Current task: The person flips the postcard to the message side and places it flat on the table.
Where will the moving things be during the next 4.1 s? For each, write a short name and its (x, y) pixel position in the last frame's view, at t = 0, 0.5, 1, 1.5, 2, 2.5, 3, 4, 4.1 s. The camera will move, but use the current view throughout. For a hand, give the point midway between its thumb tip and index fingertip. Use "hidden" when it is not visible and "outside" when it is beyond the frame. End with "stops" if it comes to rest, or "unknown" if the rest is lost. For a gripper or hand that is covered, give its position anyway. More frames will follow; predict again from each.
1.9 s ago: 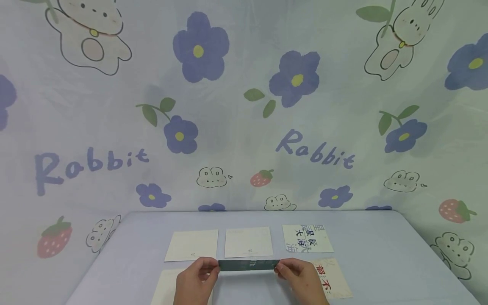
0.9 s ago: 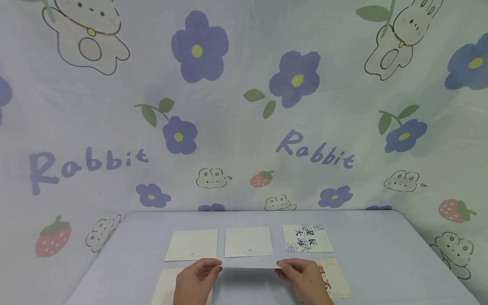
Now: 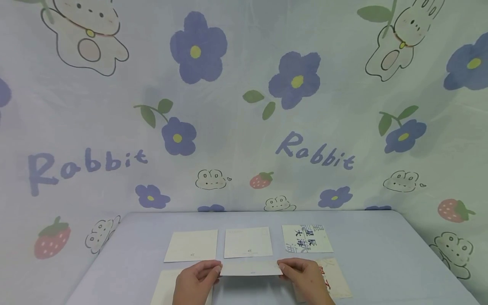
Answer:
dark green postcard with white back: (250, 268) (251, 270) (250, 274) (251, 275) (250, 277) (250, 277) (250, 279) stops
left hand: (212, 268) (213, 270) (213, 272) (213, 273) (213, 275) (213, 277) (214, 279) (215, 284) (215, 286)
right hand: (271, 267) (272, 268) (271, 271) (271, 273) (271, 273) (271, 272) (271, 274) (270, 279) (270, 280)

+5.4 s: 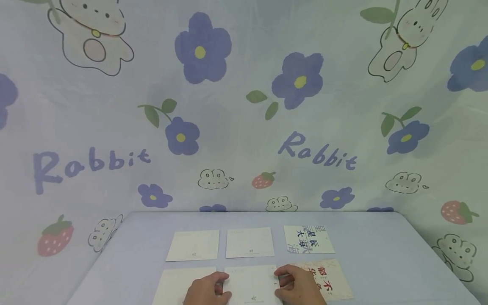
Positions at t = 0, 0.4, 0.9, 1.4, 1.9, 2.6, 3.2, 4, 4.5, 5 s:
left hand: (220, 291) (221, 291) (221, 290) (219, 285) (220, 279) (238, 256) (258, 242) (278, 236) (283, 239) (289, 244)
right hand: (267, 288) (267, 288) (268, 290) (267, 289) (270, 279) (289, 249) (304, 236) (315, 232) (315, 233) (316, 236)

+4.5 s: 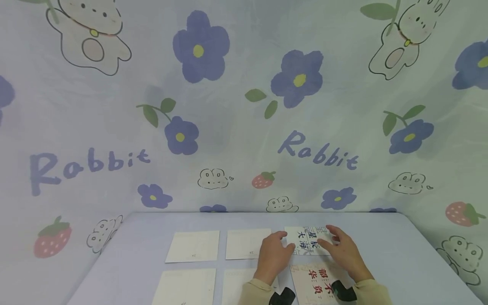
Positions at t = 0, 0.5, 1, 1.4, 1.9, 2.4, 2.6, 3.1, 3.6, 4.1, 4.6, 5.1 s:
right hand: (316, 234) (317, 237) (319, 236) (326, 239) (326, 238) (325, 238) (325, 237) (325, 237) (324, 237) (325, 236) stops

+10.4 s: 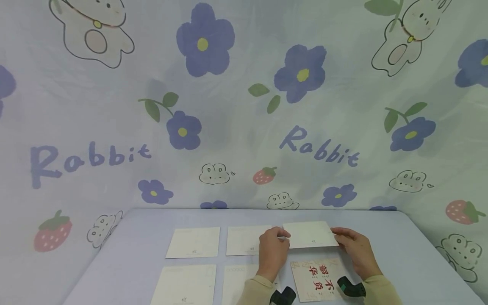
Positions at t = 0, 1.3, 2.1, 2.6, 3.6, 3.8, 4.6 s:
right hand: (328, 234) (324, 239) (321, 243) (322, 243) (322, 243) (322, 242) (319, 235)

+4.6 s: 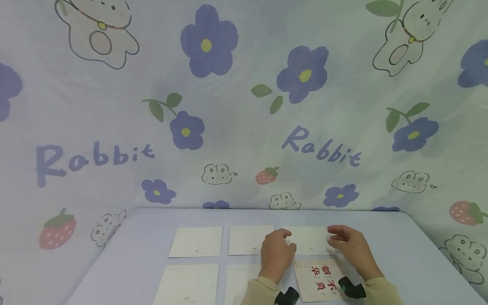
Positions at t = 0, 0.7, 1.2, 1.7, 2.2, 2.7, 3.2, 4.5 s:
left hand: (284, 241) (290, 247) (287, 255) (285, 267) (290, 279) (295, 287) (297, 287) (294, 280)
right hand: (322, 236) (320, 239) (329, 249) (333, 262) (337, 271) (335, 273) (333, 273) (339, 274)

